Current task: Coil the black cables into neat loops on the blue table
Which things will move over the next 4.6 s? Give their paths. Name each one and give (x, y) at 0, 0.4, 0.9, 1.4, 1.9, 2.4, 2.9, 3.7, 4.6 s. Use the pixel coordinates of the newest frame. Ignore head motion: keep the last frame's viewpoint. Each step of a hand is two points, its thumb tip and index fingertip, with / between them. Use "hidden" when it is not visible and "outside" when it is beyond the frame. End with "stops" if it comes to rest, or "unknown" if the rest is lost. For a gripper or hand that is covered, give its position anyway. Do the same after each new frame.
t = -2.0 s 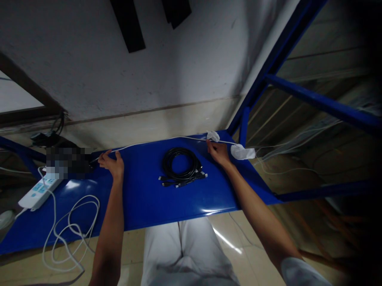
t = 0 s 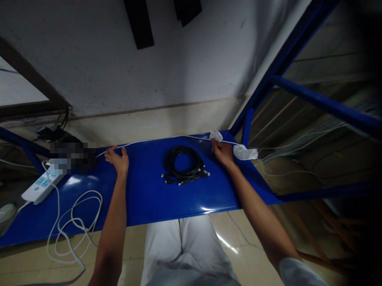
coiled black cable: (184, 162) (184, 162) (184, 162) (185, 162) (197, 161) (197, 160) (197, 160) (203, 148) (157, 176)
left hand: (124, 149)/(118, 147) (124, 149)/(118, 147) (125, 149)/(119, 146) (128, 148)/(127, 147) (130, 149)/(130, 148) (131, 150)/(131, 149) (133, 149)/(134, 147) (191, 173)/(194, 166) (139, 180)/(139, 176)
right hand: (212, 139)/(213, 152) (211, 139)/(213, 152) (195, 157)/(196, 152) (185, 181)/(189, 174) (197, 182)/(198, 173) (202, 178)/(199, 174) (199, 170)/(204, 170) (203, 159)/(211, 157) (147, 205)/(154, 192)

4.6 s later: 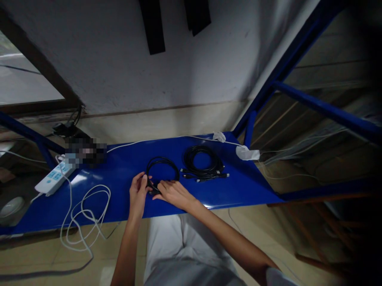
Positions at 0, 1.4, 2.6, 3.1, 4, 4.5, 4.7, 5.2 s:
left hand: (146, 176)/(145, 173) (168, 193)/(173, 188) (169, 193)/(172, 190) (156, 176)/(157, 175) (159, 157)/(159, 154) stops
right hand: (154, 200)/(159, 188) (172, 194)/(170, 190) (173, 191)/(173, 190) (168, 196)/(168, 193) (165, 165)/(166, 163) (168, 164)/(167, 163) (168, 161)/(168, 161) (168, 159)/(169, 160)

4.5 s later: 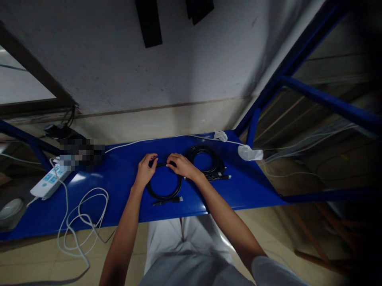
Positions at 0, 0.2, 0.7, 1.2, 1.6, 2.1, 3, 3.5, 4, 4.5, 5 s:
left hand: (157, 159)/(158, 155) (157, 159)/(159, 155) (158, 159)/(160, 156) (159, 160)/(161, 157) (162, 162)/(163, 158) (166, 165)/(168, 161) (131, 158)/(134, 154) (126, 158)/(129, 152) (133, 153)/(135, 151) (152, 159)/(152, 157) (155, 160)/(156, 161)
right hand: (167, 165)/(167, 164) (167, 162)/(167, 162) (167, 160)/(168, 161) (167, 159)/(166, 160) (165, 161)/(165, 159) (165, 162)/(165, 163) (165, 161)/(164, 162) (165, 162)/(165, 163) (165, 162)/(164, 163) (175, 170)/(171, 165) (205, 178)/(202, 172)

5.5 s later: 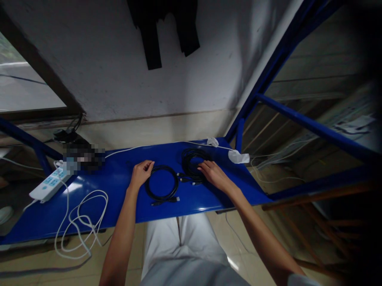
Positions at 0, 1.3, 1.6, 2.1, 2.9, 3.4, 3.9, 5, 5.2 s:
coiled black cable: (198, 163) (198, 145) (199, 143) (163, 172) (159, 179) stops
left hand: (153, 163)/(154, 164) (191, 175)/(191, 172) (191, 168)/(193, 167) (159, 190)/(163, 189) (137, 177)/(137, 178) (132, 171)/(132, 168) (132, 171)/(133, 168) (127, 175)/(124, 173) (125, 175)/(122, 173)
right hand: (199, 168)/(198, 167) (200, 164)/(200, 162) (204, 166)/(201, 163) (170, 187)/(167, 183) (167, 190)/(165, 183) (207, 172)/(205, 167) (198, 167)/(197, 169) (197, 184)/(198, 173) (198, 185)/(198, 174)

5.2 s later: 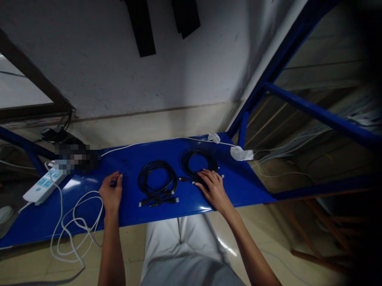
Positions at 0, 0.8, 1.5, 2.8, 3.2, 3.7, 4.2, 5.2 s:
coiled black cable: (199, 164) (199, 165) (202, 163) (210, 146) (182, 157) (158, 172) (161, 175) (160, 180)
left hand: (121, 175)/(118, 172) (125, 175)/(125, 172) (126, 176)/(127, 173) unknown
right hand: (197, 184)/(198, 173) (197, 177)/(197, 175) (201, 168)/(201, 168) (212, 164)/(209, 163) (187, 180)/(184, 179) (161, 190)/(160, 189) (163, 192)/(160, 191) (163, 194)/(157, 191)

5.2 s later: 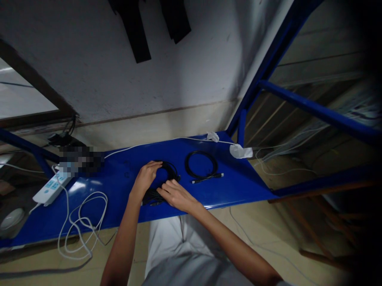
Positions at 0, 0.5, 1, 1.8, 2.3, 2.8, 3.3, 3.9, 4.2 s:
left hand: (156, 167)/(165, 166) (138, 158)/(138, 157) (128, 165)/(129, 163) (121, 169)/(123, 163) (112, 168)/(105, 165) (106, 165)/(98, 160) (114, 165)/(113, 161) stops
right hand: (163, 193)/(158, 190) (160, 196)/(158, 189) (158, 199)/(158, 188) (172, 186)/(168, 180) (208, 181)/(206, 170) (209, 181)/(204, 173) (208, 182)/(204, 178) (208, 185)/(205, 181) (208, 185)/(205, 185)

